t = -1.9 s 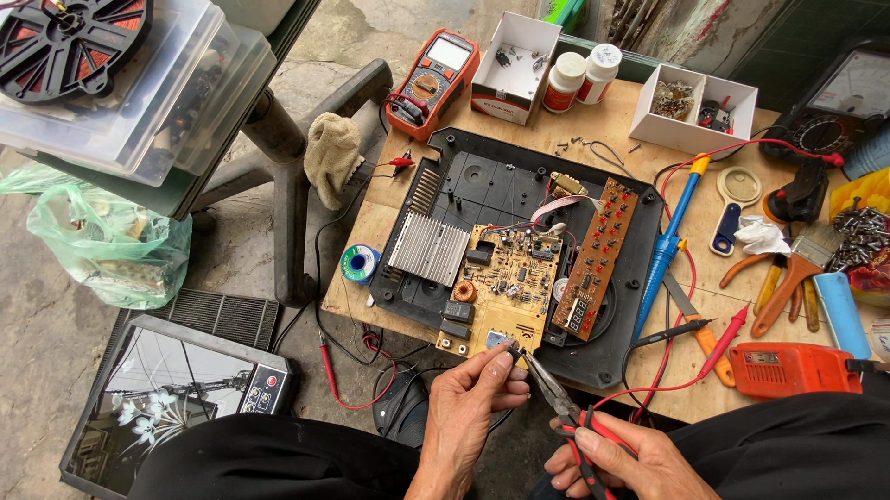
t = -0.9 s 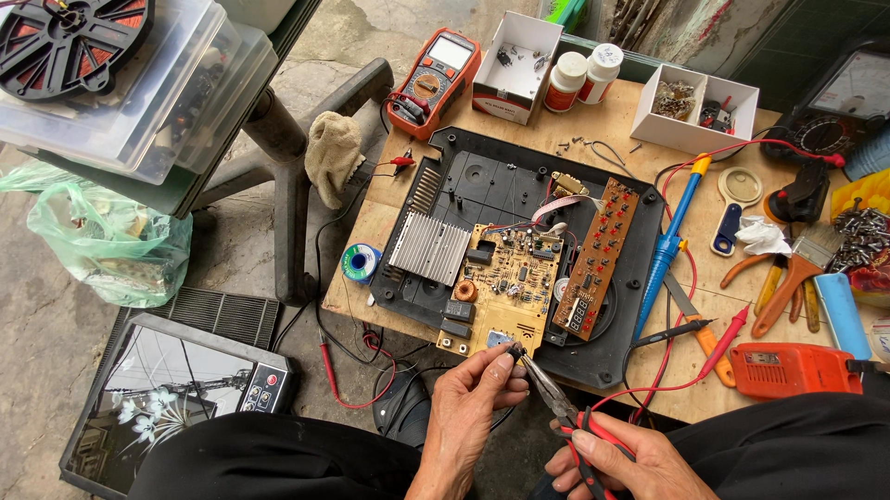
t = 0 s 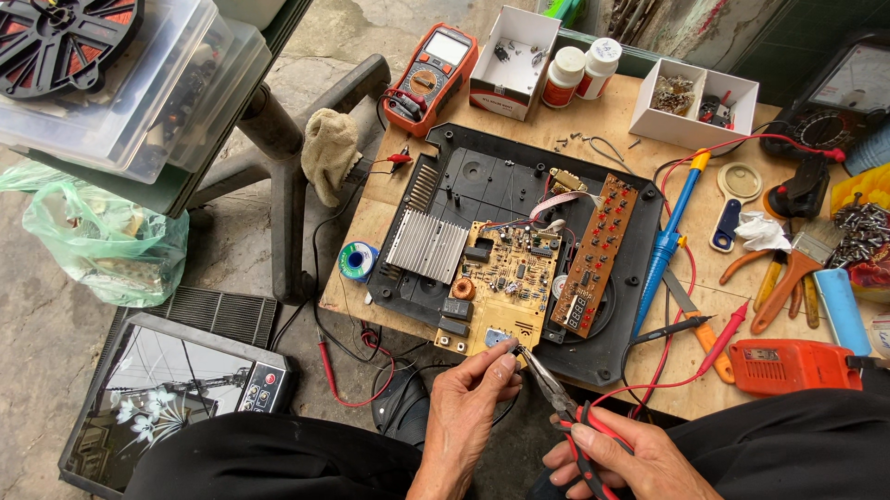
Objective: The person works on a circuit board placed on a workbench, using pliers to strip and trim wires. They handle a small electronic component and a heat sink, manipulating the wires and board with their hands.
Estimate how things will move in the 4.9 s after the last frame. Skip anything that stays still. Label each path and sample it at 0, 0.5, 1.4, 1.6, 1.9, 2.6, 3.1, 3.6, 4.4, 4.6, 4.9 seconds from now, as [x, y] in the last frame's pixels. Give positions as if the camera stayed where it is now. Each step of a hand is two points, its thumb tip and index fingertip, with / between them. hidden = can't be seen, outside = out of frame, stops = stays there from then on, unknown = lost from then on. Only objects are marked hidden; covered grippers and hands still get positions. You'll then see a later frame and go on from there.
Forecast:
red and black needle-nose pliers: [573, 415] [572, 415] [575, 417] [575, 417] [576, 417] [593, 424] [578, 422] stops
right hand: [576, 427]/[553, 426] [576, 424]/[551, 429] [576, 420]/[558, 436] [576, 422]/[565, 446] [576, 422]/[563, 441] [602, 440]/[573, 439] [584, 435]/[558, 434] [584, 427]/[555, 424] [578, 425]/[559, 432] [577, 423]/[560, 434] [578, 427]/[554, 425]

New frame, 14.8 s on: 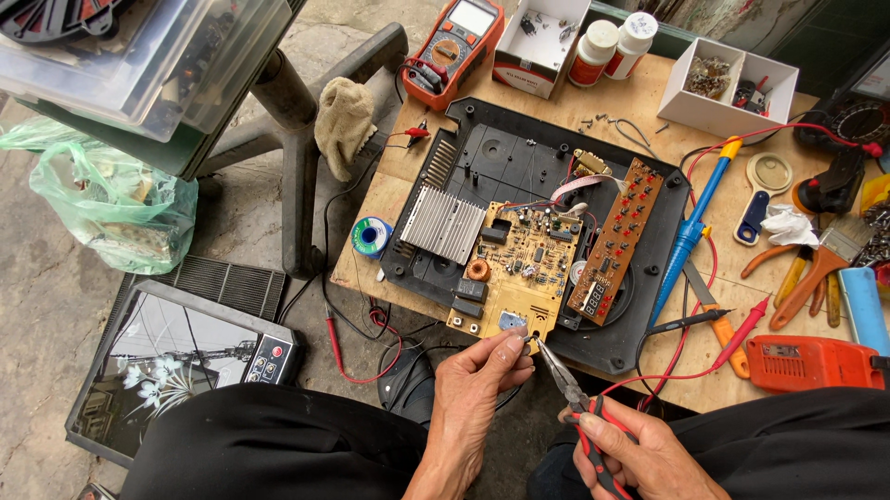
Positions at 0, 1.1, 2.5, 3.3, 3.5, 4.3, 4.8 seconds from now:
red and black needle-nose pliers: [583, 408] [599, 331] [579, 325] [579, 327] [579, 330] [582, 327] [588, 326]
left hand: [517, 340]/[526, 329] [529, 337]/[523, 328] [534, 339]/[531, 339] stops
right hand: [583, 416]/[560, 422] [570, 342]/[576, 342] [552, 333]/[558, 337] [550, 336]/[555, 331] [548, 337]/[555, 334] [547, 336]/[562, 321] [551, 334]/[566, 318]

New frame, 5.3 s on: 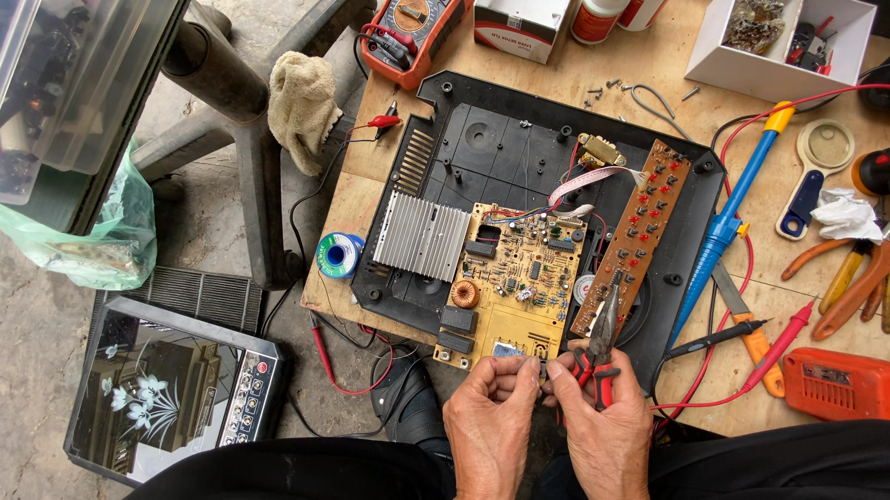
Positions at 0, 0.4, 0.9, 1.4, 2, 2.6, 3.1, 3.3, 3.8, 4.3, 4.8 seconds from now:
red and black needle-nose pliers: [598, 356] [599, 358] [597, 356] [586, 356] [580, 355] [581, 357] [579, 357] [582, 357] [606, 381] [598, 416] [597, 413]
small black electronic component with metal legs: [542, 364] [541, 363] [541, 362] [541, 363] [537, 359] [541, 360] [540, 362] [541, 363] [556, 385] [540, 409] [540, 412]
left hand: [534, 363]/[534, 368] [531, 360]/[532, 370] [531, 358]/[530, 370] [533, 359]/[531, 371] [535, 361]/[528, 363] [534, 361]/[532, 375] [534, 358]/[530, 375] [536, 355]/[528, 373] [546, 375]/[548, 380] [530, 403]/[536, 400] [528, 411]/[533, 412]
right hand: [555, 365]/[571, 347] [558, 364]/[571, 349] [558, 365]/[571, 349] [551, 364]/[560, 353] [542, 364]/[556, 361] [542, 365]/[556, 358] [543, 368]/[555, 362] [547, 369]/[557, 355] [562, 401]/[574, 366] [546, 435]/[568, 387] [543, 434]/[568, 392]

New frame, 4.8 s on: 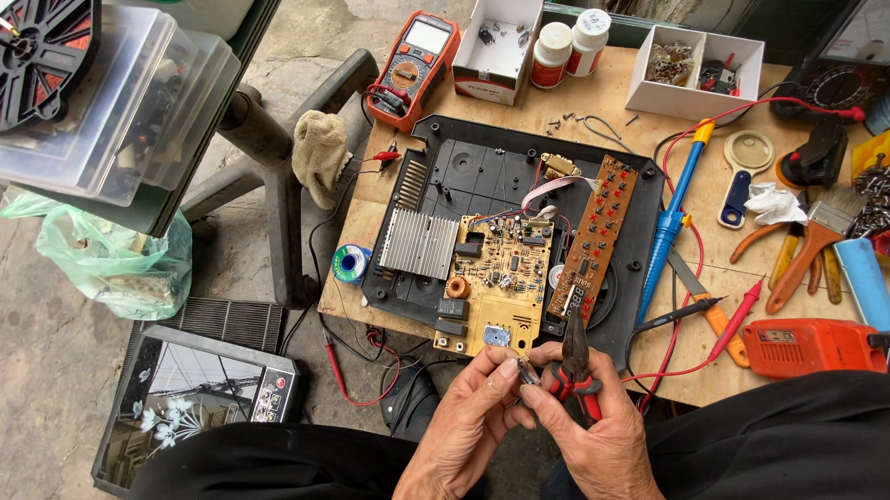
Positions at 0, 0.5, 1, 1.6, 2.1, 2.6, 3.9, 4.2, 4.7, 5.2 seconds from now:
red and black needle-nose pliers: [574, 371] [576, 371] [592, 369] [553, 427] [555, 430] [569, 417] [568, 427] [563, 425] stops
small black electronic component with metal legs: [526, 371] [527, 372] [515, 367] [489, 374] [489, 384] [510, 357] [507, 368] [499, 362] stops
left hand: [513, 365]/[519, 369] [515, 369]/[519, 367] [504, 359]/[509, 358] [489, 350]/[499, 344] [506, 362]/[507, 346] [498, 369]/[514, 350] [511, 378]/[520, 357] [502, 372]/[508, 348] stops
right hand: [531, 392]/[550, 357] [532, 393]/[549, 358] [572, 383]/[559, 363] [546, 444]/[531, 432] [546, 452]/[535, 428] [556, 423]/[539, 424] [558, 436]/[535, 434] stops

